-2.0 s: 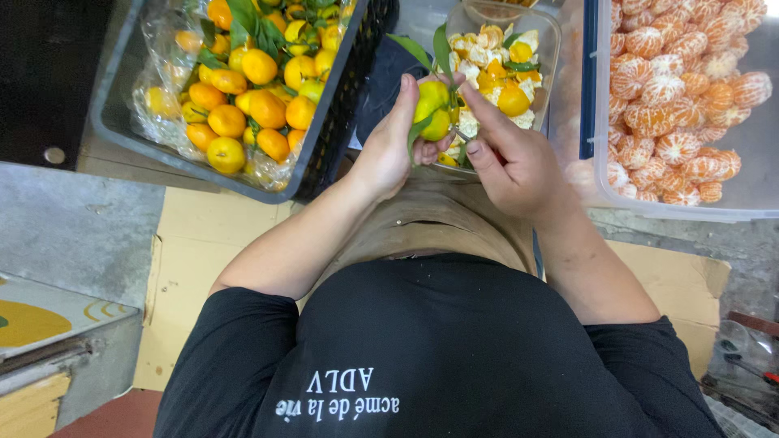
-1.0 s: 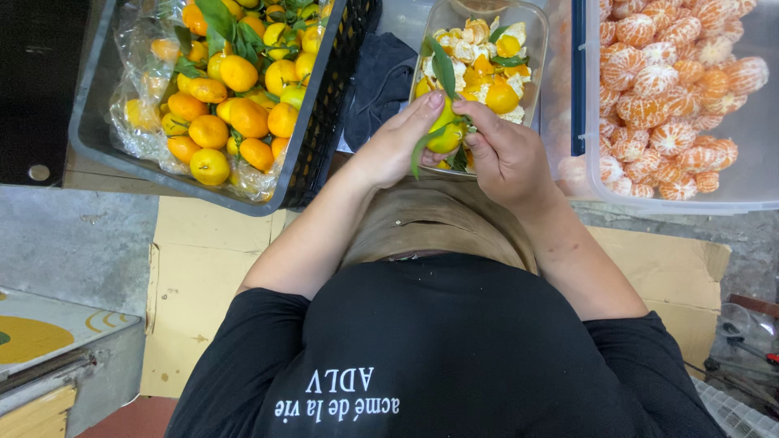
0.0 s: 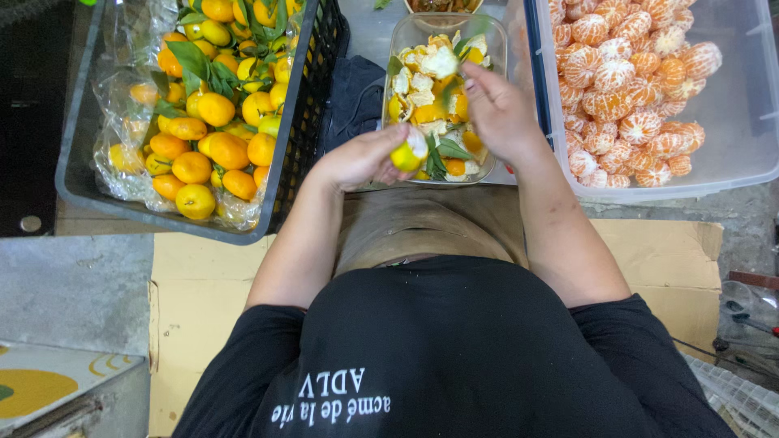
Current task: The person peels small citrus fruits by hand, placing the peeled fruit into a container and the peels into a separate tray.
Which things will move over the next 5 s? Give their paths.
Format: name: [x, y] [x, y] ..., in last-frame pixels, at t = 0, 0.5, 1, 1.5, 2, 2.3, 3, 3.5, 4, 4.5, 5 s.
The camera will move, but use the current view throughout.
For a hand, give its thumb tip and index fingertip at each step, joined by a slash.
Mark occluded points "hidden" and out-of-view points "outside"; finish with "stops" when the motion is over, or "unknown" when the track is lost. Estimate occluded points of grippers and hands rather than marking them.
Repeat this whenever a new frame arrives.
small red-handled knife: [506, 163] hidden hidden hidden [477, 170] hidden hidden hidden hidden hidden hidden
yellow-green mandarin: [409, 151] [421, 99] [427, 104] [418, 115] [424, 136] [416, 123] [410, 108] [410, 104] [411, 117] [411, 140] [411, 123]
left hand: [411, 124]/[433, 143] [416, 111]/[410, 77] [412, 117]/[415, 92] [404, 106]/[416, 89] [411, 125]/[430, 113] [425, 118]/[423, 99] [418, 126]/[409, 77] [416, 122]/[408, 75] [411, 136]/[423, 95] [400, 136]/[421, 126] [415, 125]/[427, 122]
right hand: [467, 85]/[458, 74] [451, 120]/[447, 72] [455, 104]/[447, 82] [465, 112]/[460, 77] [461, 119]/[437, 119] [445, 122]/[428, 107] [438, 129]/[425, 86] [441, 112]/[427, 85] [456, 111]/[442, 89] [486, 83]/[476, 68] [442, 133]/[421, 103]

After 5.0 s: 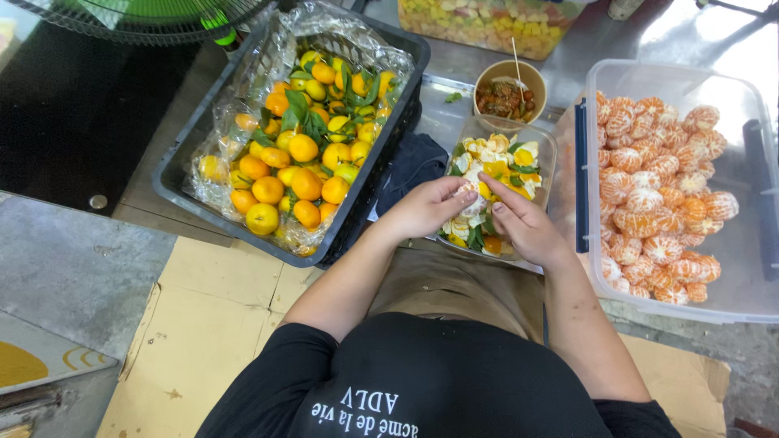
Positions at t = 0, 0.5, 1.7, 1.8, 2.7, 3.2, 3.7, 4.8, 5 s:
small red-handled knife: hidden [521, 237] [513, 242] [510, 241] [511, 225] [496, 230] hidden hidden hidden
yellow-green mandarin: [467, 195] [472, 200] [541, 146] [621, 131] hidden hidden hidden hidden hidden
orange mandarin: [306, 184] [306, 184] [306, 184] [306, 184] [287, 181] [368, 119] [453, 172] [471, 183] [460, 183]
left hand: [472, 196]/[480, 197] [471, 201]/[485, 192] [548, 159]/[556, 134] [630, 153]/[630, 109] [303, 199]/[303, 171] [337, 97]/[384, 100] [426, 145]/[465, 147] [451, 158]/[485, 166] [438, 154]/[474, 164]
right hand: [494, 209]/[480, 181] [514, 190]/[495, 176] [505, 184]/[504, 204] [498, 184]/[502, 205] [501, 187]/[484, 179] [493, 195]/[467, 177] [477, 202]/[478, 161] [530, 163]/[526, 154] [521, 175]/[516, 160]

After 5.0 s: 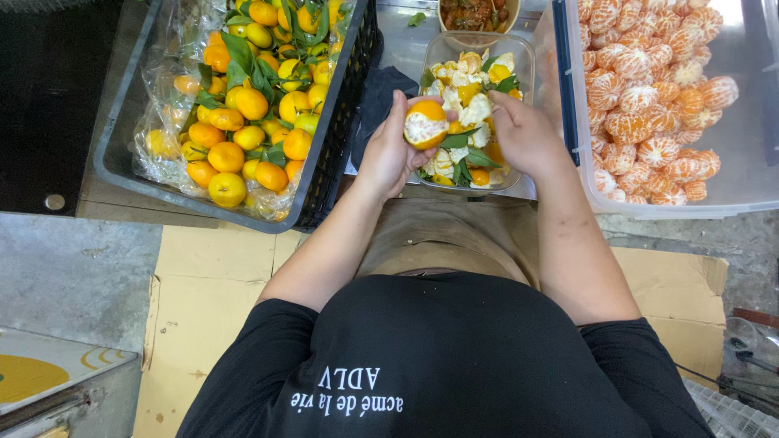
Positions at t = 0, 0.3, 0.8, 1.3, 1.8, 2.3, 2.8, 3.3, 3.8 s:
small red-handled knife: hidden hidden [496, 172] [485, 174] [474, 176] hidden hidden hidden hidden
orange mandarin: [426, 124] [434, 116] [444, 121] [423, 109] [431, 107] [439, 109] [438, 122] [438, 127] [428, 164]
left hand: [396, 95]/[439, 100] [429, 114]/[428, 95] [434, 120]/[439, 99] [426, 113]/[426, 85] [434, 115]/[425, 82] [441, 120]/[432, 81] [429, 114]/[445, 97] [422, 122]/[443, 117] [423, 152]/[438, 147]
right hand: [494, 105]/[488, 88] [474, 131]/[462, 82] [477, 116]/[458, 98] [479, 117]/[481, 81] [464, 124]/[448, 96] [463, 114]/[451, 93] [477, 101]/[467, 90] [499, 94]/[492, 86] [505, 93]/[522, 48]

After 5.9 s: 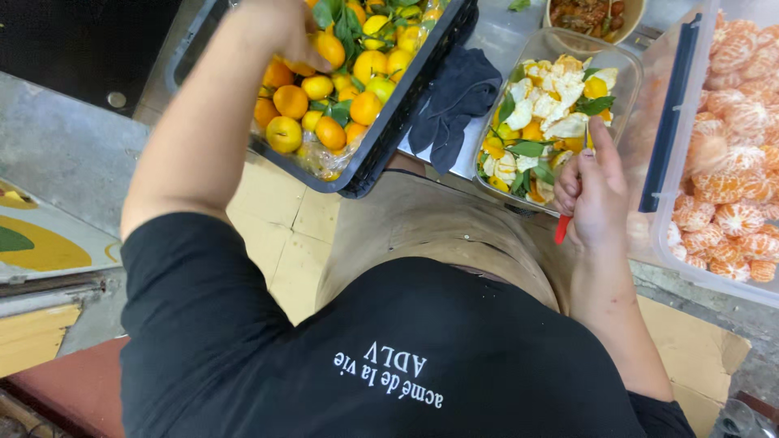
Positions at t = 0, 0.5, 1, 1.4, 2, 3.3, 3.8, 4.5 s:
small red-handled knife: [571, 204] [545, 200] [553, 181] [561, 160] hidden hidden [578, 207] hidden
yellow-orange mandarin: hidden [377, 20] [516, 121] [531, 129] [521, 122] [525, 145] [530, 142] [522, 123]
right hand: [584, 159]/[594, 121] [554, 156]/[547, 115] [550, 164]/[556, 116] [565, 152]/[571, 125] [578, 143]/[583, 120] [559, 155]/[555, 116] [573, 132]/[562, 116] [546, 151]/[546, 109]

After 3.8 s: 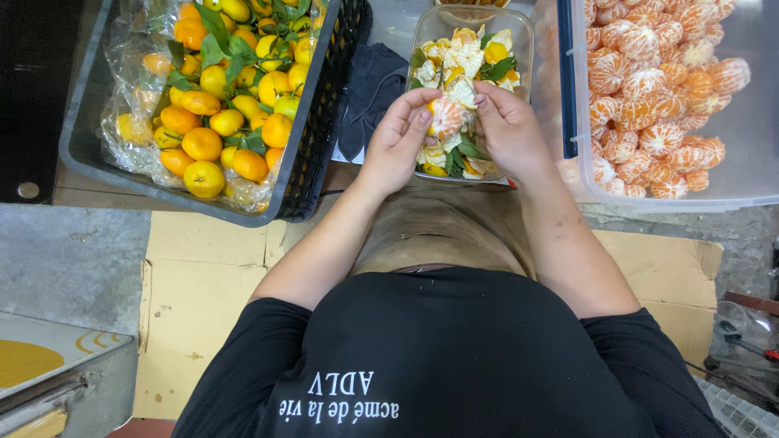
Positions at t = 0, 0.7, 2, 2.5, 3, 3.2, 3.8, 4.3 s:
yellow-orange mandarin: [444, 118] [430, 101] [410, 114] [683, 61] hidden hidden hidden hidden
flat orange mandarin: [201, 102] [201, 102] [201, 102] [201, 102] [201, 102] [206, 106] [301, 58] [414, 71]
left hand: [430, 114]/[441, 96] [407, 99]/[425, 66] [418, 124]/[419, 94] [637, 77]/[652, 10] unknown
right hand: [478, 98]/[465, 86] [452, 121]/[440, 82] [510, 84]/[508, 56] [476, 120]/[478, 104] [506, 119]/[502, 101] [508, 153]/[503, 112] [437, 130]/[422, 87] [452, 107]/[433, 60]

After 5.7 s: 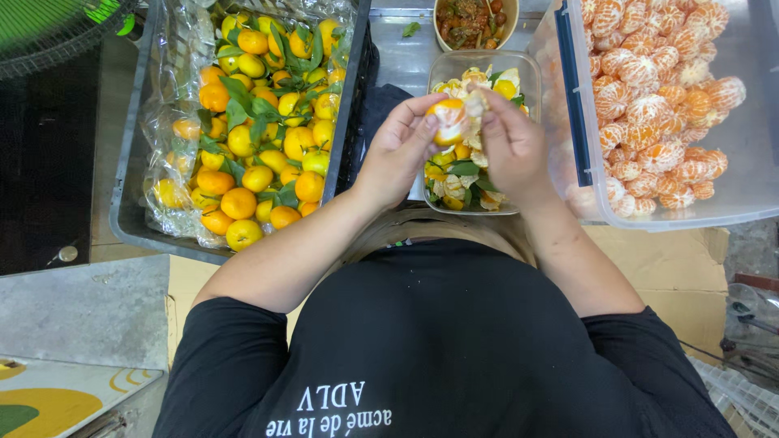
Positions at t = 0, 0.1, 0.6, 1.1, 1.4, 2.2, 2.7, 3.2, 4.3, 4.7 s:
left hand: [434, 120]/[448, 101] [429, 119]/[454, 107] [432, 121]/[445, 112] [438, 128]/[445, 107] [428, 122]/[440, 98] [439, 143]/[448, 112] [442, 151]/[452, 115] [436, 138]/[445, 105] [552, 59]/outside [231, 138]/[228, 127]
right hand: [486, 116]/[477, 89] [499, 106]/[489, 84] [473, 137]/[457, 101] [491, 121]/[471, 102] [497, 118]/[490, 99] [479, 127]/[465, 102] [477, 148]/[468, 106] [480, 129]/[458, 116] [481, 158]/[487, 112] [478, 167]/[476, 125]

